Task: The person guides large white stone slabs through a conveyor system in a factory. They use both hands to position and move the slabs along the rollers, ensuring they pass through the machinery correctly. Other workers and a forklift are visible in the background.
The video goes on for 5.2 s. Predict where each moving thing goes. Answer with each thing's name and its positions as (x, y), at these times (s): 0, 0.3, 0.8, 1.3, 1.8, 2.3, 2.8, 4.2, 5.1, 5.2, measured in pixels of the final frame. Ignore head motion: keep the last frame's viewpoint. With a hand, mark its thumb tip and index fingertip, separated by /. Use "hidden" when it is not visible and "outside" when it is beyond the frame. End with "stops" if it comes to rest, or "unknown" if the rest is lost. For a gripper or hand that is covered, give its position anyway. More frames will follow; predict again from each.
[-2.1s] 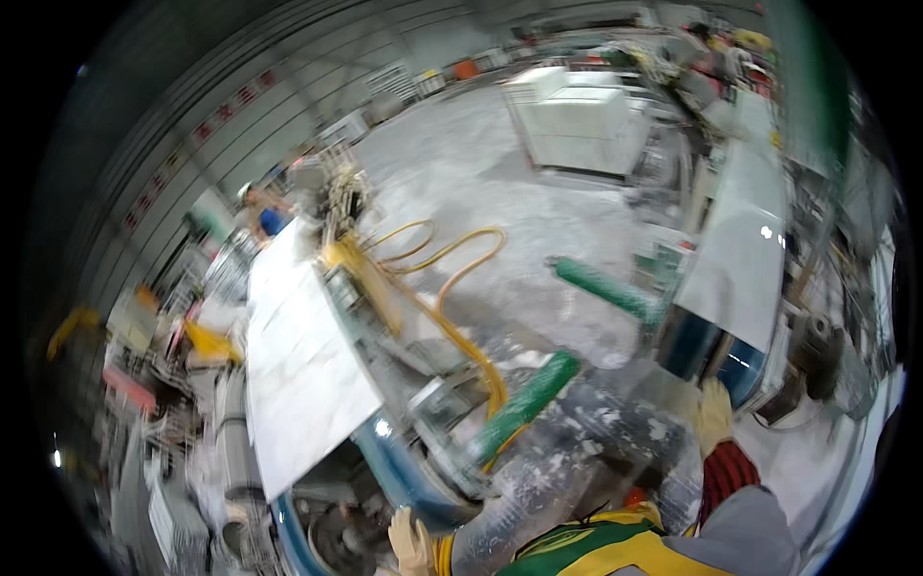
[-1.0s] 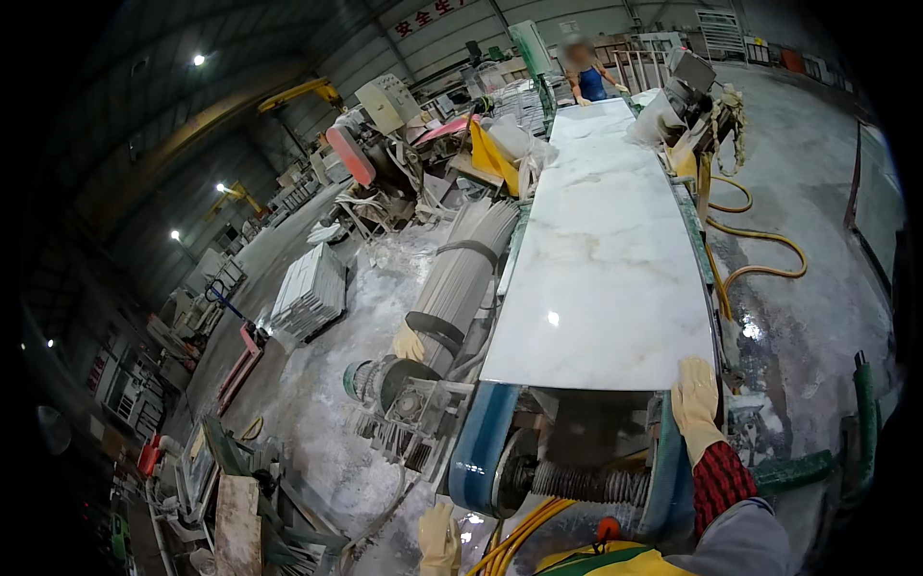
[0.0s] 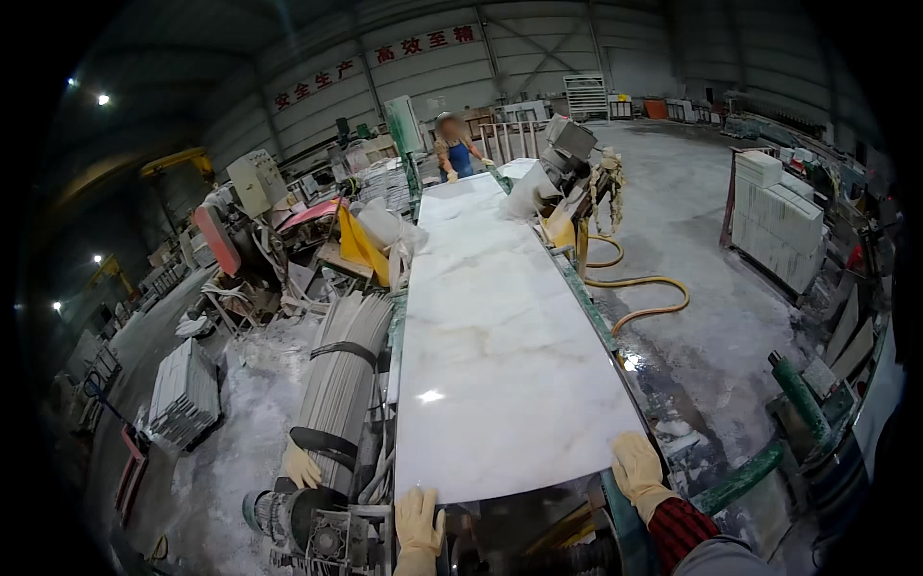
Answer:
white marble slab: (512, 446) (506, 447) (508, 451) (503, 450) (506, 454) (506, 453) (508, 459) (510, 463) (509, 470) (510, 471)
left hand: (438, 515)/(428, 495) (441, 515)/(430, 495) (442, 518)/(425, 497) (441, 518)/(424, 498) (443, 521)/(425, 501) (443, 521)/(426, 502) (442, 526)/(426, 508) (442, 531)/(423, 512) stops
right hand: (614, 462)/(613, 444) (618, 462)/(620, 442) (621, 458)/(621, 442) (621, 454)/(620, 442) (625, 453)/(622, 436) (632, 453)/(630, 434) (625, 458)/(622, 442) (625, 464)/(624, 448) stops

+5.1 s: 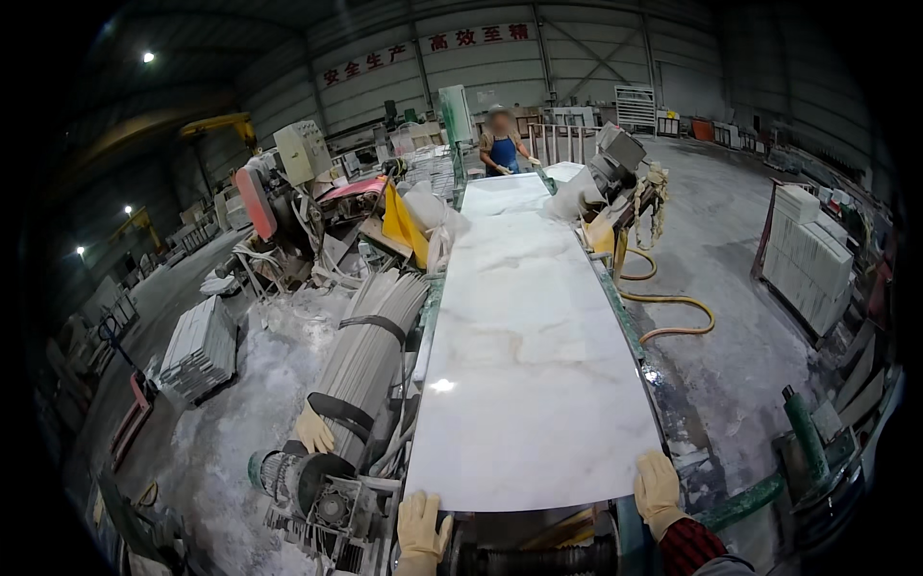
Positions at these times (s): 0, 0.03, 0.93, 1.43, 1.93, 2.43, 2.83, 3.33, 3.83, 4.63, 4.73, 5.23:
white marble slab: (531, 461) (531, 461) (535, 466) (533, 467) (533, 470) (532, 471) (532, 471) (535, 480) (533, 478) (537, 482) (539, 486) (544, 491)
left hand: (450, 519)/(437, 500) (450, 519)/(437, 500) (450, 522)/(435, 501) (449, 526)/(435, 506) (448, 529)/(435, 509) (448, 530)/(435, 511) (448, 529)/(434, 511) (446, 534)/(434, 517) (447, 536)/(435, 521) (452, 562)/(438, 541) (450, 565)/(437, 543) (442, 565)/(440, 542)
right hand: (640, 478)/(642, 461) (639, 478)/(642, 461) (641, 483)/(644, 468) (641, 484)/(643, 468) (641, 487)/(644, 470) (642, 488)/(645, 472) (641, 487)/(645, 471) (641, 494)/(645, 476) (642, 495)/(646, 478) (538, 548)/(527, 538) (537, 520)/(526, 519) (542, 518)/(535, 519)

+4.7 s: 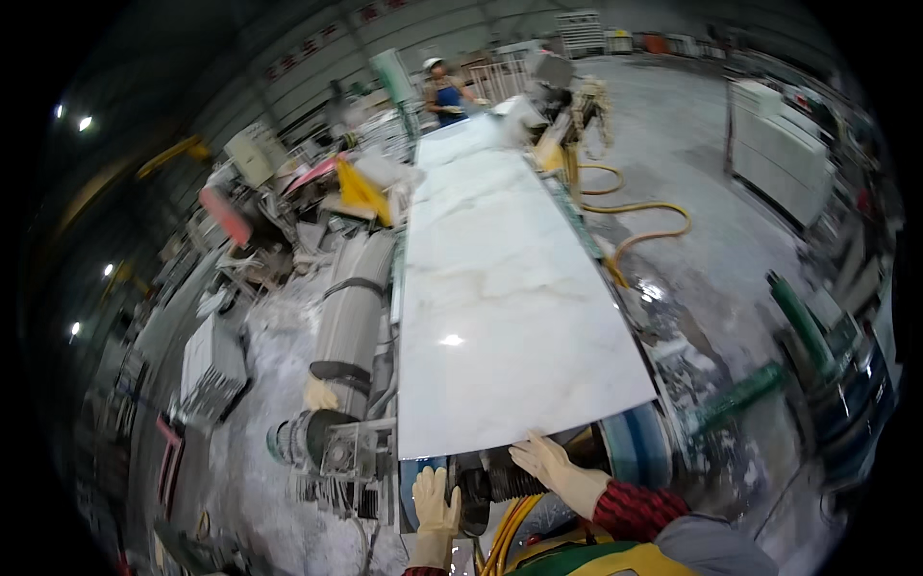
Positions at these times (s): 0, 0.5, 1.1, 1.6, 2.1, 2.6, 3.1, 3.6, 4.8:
white marble slab: (522, 399) (525, 401) (580, 466) (639, 454) (803, 414) (830, 445) (861, 404) (865, 391) (865, 391)
left hand: (457, 493)/(440, 473) (445, 491)/(439, 468) (493, 439)/(476, 427) (511, 458)/(505, 457) (738, 415)/(724, 422) (804, 420)/(780, 428) (830, 385)/(815, 397) (830, 378)/(816, 386) (838, 376)/(828, 373)
right hand: (528, 433)/(521, 435) (534, 431)/(532, 435) (552, 523)/(550, 519) (597, 534)/(594, 522) (824, 446)/(821, 439) (832, 470)/(826, 470) (848, 466)/(861, 442) (840, 463)/(831, 467) (844, 462)/(836, 467)

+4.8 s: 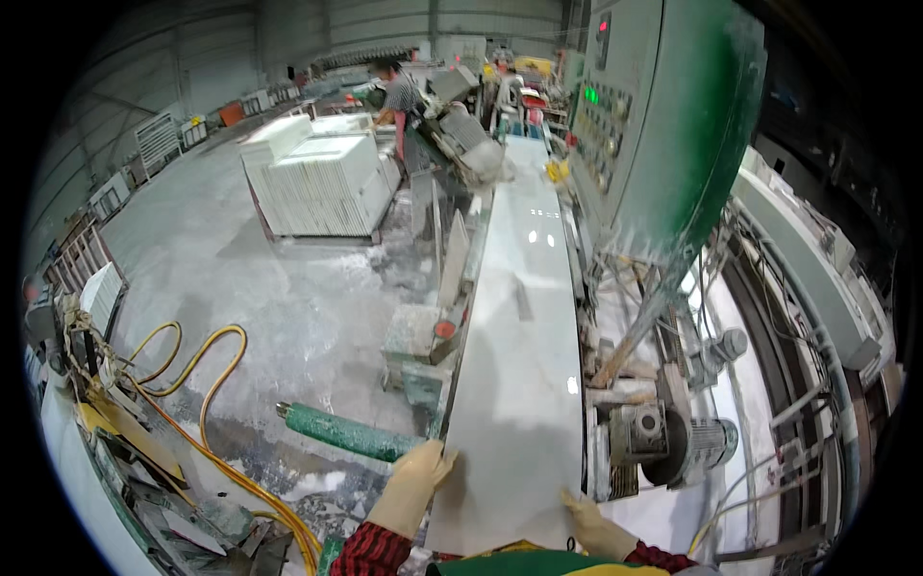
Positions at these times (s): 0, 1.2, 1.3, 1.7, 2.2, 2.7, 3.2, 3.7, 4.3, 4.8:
white marble slab: (511, 454) (520, 461) (526, 465) (524, 470) (534, 439) hidden hidden hidden hidden hidden
left hand: (452, 457)/(439, 455) outside outside outside outside unknown
right hand: (560, 495)/(558, 493) (485, 527)/(481, 516) (506, 526)/(500, 516) (582, 506)/(578, 494) outside outside outside outside outside outside

